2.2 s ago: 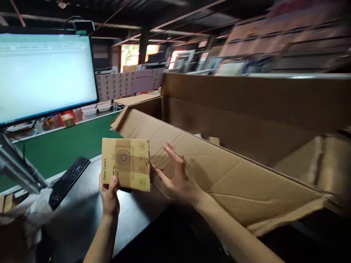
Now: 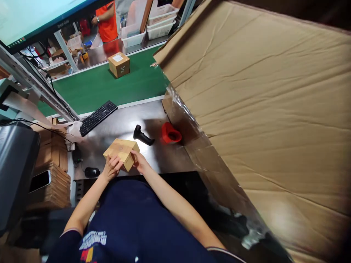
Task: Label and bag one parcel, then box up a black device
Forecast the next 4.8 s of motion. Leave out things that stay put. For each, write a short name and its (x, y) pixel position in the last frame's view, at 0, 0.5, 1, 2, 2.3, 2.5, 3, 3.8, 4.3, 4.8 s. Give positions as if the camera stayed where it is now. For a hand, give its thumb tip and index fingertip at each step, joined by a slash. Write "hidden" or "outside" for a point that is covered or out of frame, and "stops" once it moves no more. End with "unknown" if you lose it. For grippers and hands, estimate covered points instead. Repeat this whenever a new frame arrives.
small brown digital camera box: (122, 153) (125, 152) (124, 153) (125, 154) (123, 152) (123, 150) (121, 136) (118, 132) (120, 140) (114, 140)
left hand: (121, 166)/(119, 163) (120, 160)/(116, 154) (114, 161)/(109, 154) (122, 169)/(115, 158) (122, 166)/(116, 155) (120, 163)/(117, 155) (114, 141)/(110, 134) (112, 141)/(109, 140) (110, 144)/(107, 142) (106, 138)/(113, 140)
right hand: (129, 150)/(129, 150) (132, 162)/(133, 157) (131, 165)/(132, 158) (127, 166)/(112, 153) (127, 163)/(114, 155) (123, 160)/(113, 153) (125, 141)/(124, 128) (132, 139)/(129, 136) (131, 142)/(132, 136) (115, 150)/(115, 140)

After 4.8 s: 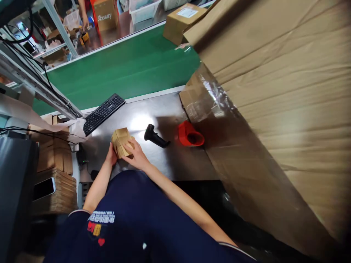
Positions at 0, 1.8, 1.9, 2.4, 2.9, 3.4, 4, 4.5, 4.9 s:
small brown digital camera box: (121, 142) (127, 146) (128, 146) (127, 144) (126, 145) (127, 145) (122, 144) (123, 150) (122, 152)
left hand: (112, 140)/(120, 142) (118, 146)/(116, 151) (119, 146)/(117, 152) (119, 147)/(118, 152) (118, 148)/(116, 154) (104, 137)/(110, 134) (114, 140)/(113, 141) (128, 157)/(122, 150) (112, 156)/(112, 148)

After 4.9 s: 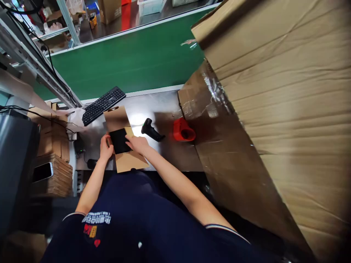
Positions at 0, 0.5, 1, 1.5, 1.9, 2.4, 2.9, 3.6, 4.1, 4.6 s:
black foam sheet: (120, 141) (127, 140) (115, 131) (114, 136) (120, 136) (123, 133) (105, 126) (123, 137) (125, 135) (126, 140)
white paper leaflet: hidden hidden hidden (129, 140) (141, 144) (141, 144) (140, 137) (146, 162) stops
small black-and-white patterned packet: hidden hidden hidden (124, 145) (131, 142) (130, 141) (112, 128) (124, 139) (134, 149) (139, 150)
left hand: (110, 146)/(111, 138) (125, 152)/(124, 135) (111, 138)/(111, 135) (108, 137)/(110, 136) (114, 140)/(117, 135) (132, 147)/(130, 139) (106, 132)/(107, 132) (125, 148)/(126, 149) (129, 147)/(130, 147) (136, 155)/(134, 155)
right hand: (128, 143)/(127, 139) (141, 144)/(138, 142) (125, 145)/(123, 136) (125, 143)/(127, 141) (136, 144)/(140, 142) (134, 139)/(140, 141) (142, 137)/(144, 135) (139, 141)/(140, 137) (134, 143)/(136, 139) (144, 150)/(142, 145)

